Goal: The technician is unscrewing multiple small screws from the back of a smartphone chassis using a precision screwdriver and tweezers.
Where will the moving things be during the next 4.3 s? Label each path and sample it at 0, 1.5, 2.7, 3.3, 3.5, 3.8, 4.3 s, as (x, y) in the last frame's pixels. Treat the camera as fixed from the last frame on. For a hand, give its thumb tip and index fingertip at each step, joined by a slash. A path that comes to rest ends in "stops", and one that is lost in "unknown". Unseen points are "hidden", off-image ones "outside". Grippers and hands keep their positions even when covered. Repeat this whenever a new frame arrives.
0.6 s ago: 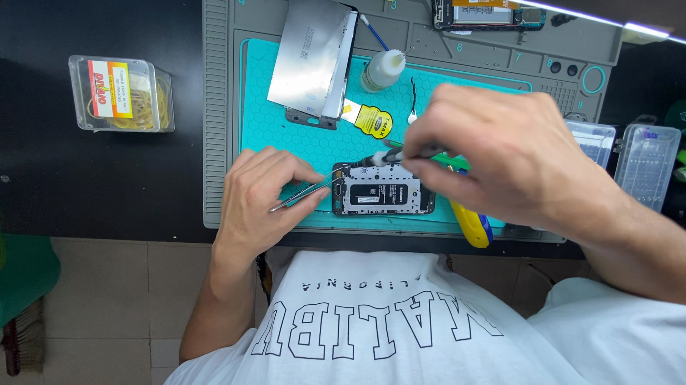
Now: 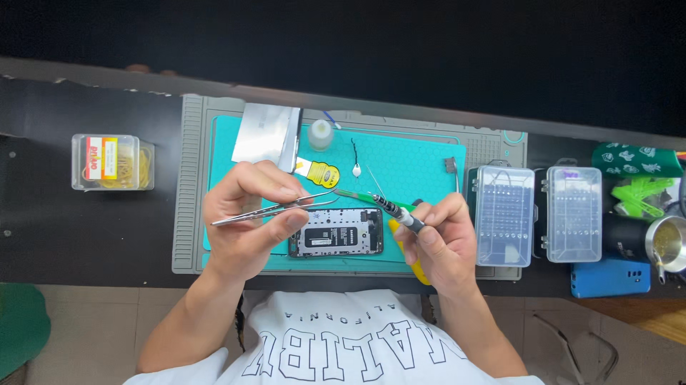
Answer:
black and silver precision screwdriver: (401, 215) (420, 233) (361, 248) (361, 248) (361, 248) (361, 248) (381, 231)
curved metal tweezers: (274, 209) (283, 205) hidden hidden (258, 146) (284, 223) (247, 233)
green plastic scalpel: (370, 199) (370, 199) hidden hidden (407, 168) (402, 164) (402, 164)
left hand: (312, 219)/(297, 204) (319, 206)/(302, 202) (302, 107)/(289, 94) (296, 77)/(281, 95) (301, 153)/(294, 156) (311, 229)/(298, 225) (275, 230)/(263, 227)
right hand: (426, 234)/(434, 228) (419, 242)/(429, 241) (469, 151)/(465, 169) (464, 152)/(474, 178) (434, 185)/(439, 185) (394, 224)/(418, 215) (372, 244)/(386, 228)

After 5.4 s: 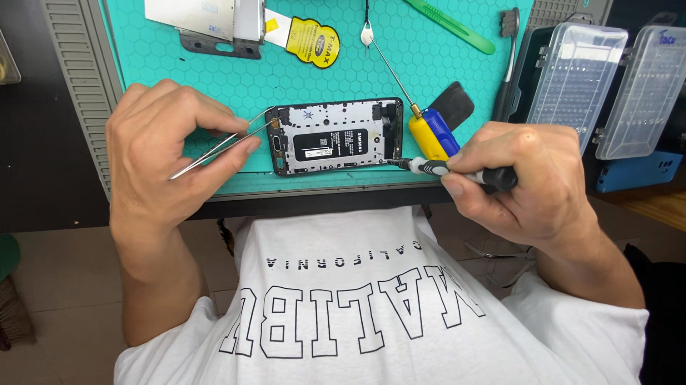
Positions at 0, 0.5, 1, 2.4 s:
black and silver precision screwdriver: (443, 168) (442, 170) (438, 172) (417, 182)
curved metal tweezers: (219, 149) (219, 146) (218, 147) (296, 173)
left hand: (257, 133)/(232, 135) (256, 130)/(229, 134) (257, 132)/(230, 134) (331, 169)/(313, 167)
right hand: (449, 181)/(464, 165) (448, 183)/(462, 166) (444, 184)/(456, 174) (437, 206)/(415, 190)

